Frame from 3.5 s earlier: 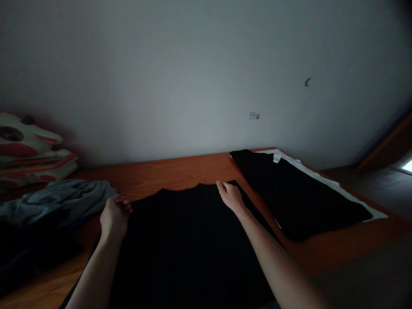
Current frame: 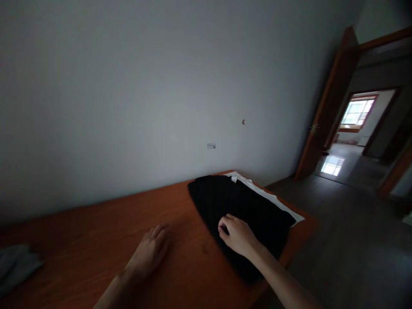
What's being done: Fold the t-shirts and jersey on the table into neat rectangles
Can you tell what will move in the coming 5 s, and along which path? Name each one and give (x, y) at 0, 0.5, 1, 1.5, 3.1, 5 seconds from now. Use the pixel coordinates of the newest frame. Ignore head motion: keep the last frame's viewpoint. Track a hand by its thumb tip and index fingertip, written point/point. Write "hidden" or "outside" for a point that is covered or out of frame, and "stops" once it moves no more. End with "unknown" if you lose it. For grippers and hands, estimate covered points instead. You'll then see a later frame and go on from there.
black t-shirt with pink chest print: outside outside outside outside (149, 258) (140, 267)
left hand: (171, 240)/(174, 236) (105, 246)/(102, 247) (58, 266)/(67, 272) outside (123, 247)/(124, 236) (66, 249)/(83, 242)
right hand: (222, 227)/(220, 229) (142, 244)/(148, 251) (137, 247)/(147, 255) (138, 249)/(149, 256) (162, 217)/(165, 208) (176, 220)/(180, 206)

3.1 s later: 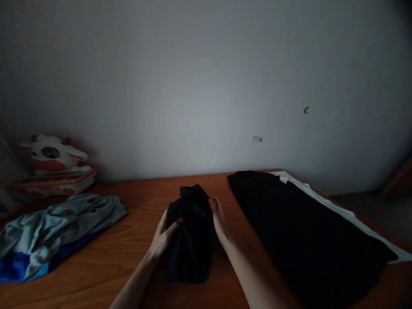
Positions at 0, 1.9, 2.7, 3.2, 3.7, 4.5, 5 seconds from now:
black t-shirt with pink chest print: (190, 232) (182, 237) (188, 241) (188, 243) (180, 226) (181, 236) (177, 250)
left hand: (182, 217)/(180, 208) (145, 206)/(155, 204) unknown
right hand: (210, 200)/(211, 192) (221, 206)/(225, 194) (219, 212)/(215, 201) (193, 227)/(205, 212) (216, 210)/(213, 205) (212, 216)/(208, 213) (189, 237)/(192, 221)

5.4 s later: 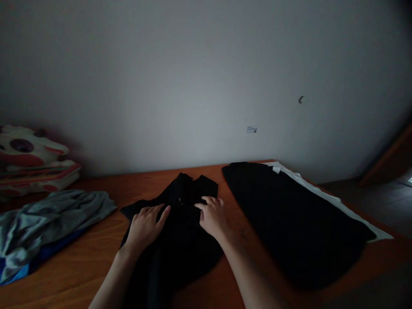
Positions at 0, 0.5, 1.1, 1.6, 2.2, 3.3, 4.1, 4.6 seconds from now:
black t-shirt with pink chest print: (179, 239) (186, 247) (186, 247) (181, 247) (183, 246) (189, 246) (189, 241) (188, 240)
left hand: (166, 212)/(166, 207) (176, 216)/(165, 209) (151, 204)/(153, 204) (120, 204)/(106, 199) (176, 222)/(176, 213) (173, 221)/(169, 207) (168, 214)/(164, 201) (165, 213)/(157, 201)
right hand: (203, 214)/(193, 207) (205, 200)/(205, 201) (209, 202)/(207, 199) (209, 200)/(207, 198) (203, 205)/(204, 204) (209, 204)/(218, 193) (210, 189)/(212, 186) (216, 212)/(220, 201)

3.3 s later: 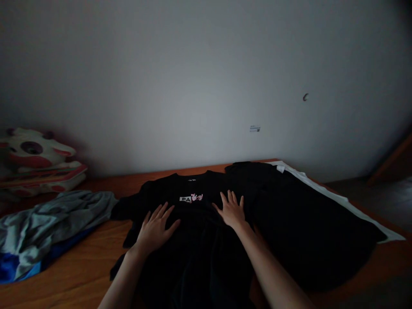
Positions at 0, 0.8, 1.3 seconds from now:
left hand: (177, 220)/(173, 206) (173, 213)/(169, 200) (169, 212)/(161, 200)
right hand: (213, 204)/(222, 193) (214, 188)/(215, 186) (220, 211)/(223, 201)

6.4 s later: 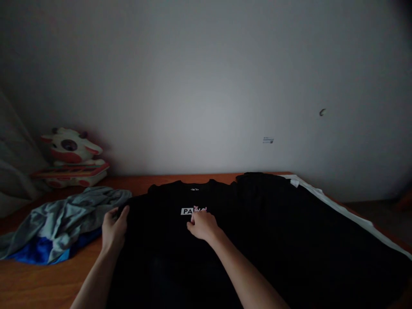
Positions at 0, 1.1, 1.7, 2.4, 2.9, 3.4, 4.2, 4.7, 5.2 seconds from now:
right hand: (191, 224)/(192, 226) (192, 216)/(191, 217) (179, 205)/(182, 201) (185, 206)/(186, 199) (184, 207)/(183, 196) (184, 205)/(182, 207) (186, 207)/(187, 202) (179, 210)/(178, 202) (176, 214)/(178, 203)

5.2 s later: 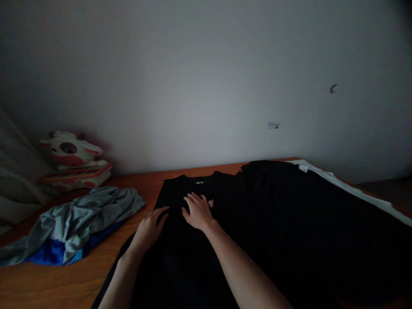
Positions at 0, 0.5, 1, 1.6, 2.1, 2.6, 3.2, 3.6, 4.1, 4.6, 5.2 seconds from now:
black t-shirt with pink chest print: (193, 251) (194, 251) (200, 252) (209, 243) (206, 238) (203, 240) (206, 241) (207, 240) (207, 240) (209, 240) (211, 240)
left hand: (166, 215)/(170, 209) (171, 219)/(170, 210) (166, 213)/(168, 207) (176, 199)/(181, 193) (186, 195)/(182, 188) (191, 208)/(188, 199) (193, 207)/(185, 197) stops
right hand: (183, 208)/(183, 198) (181, 209)/(184, 199) (176, 225)/(174, 217) (176, 227)/(173, 218) (197, 200)/(196, 198) (209, 193)/(207, 191) (255, 194)/(262, 188) (270, 185)/(270, 187) (270, 187)/(271, 189) unknown

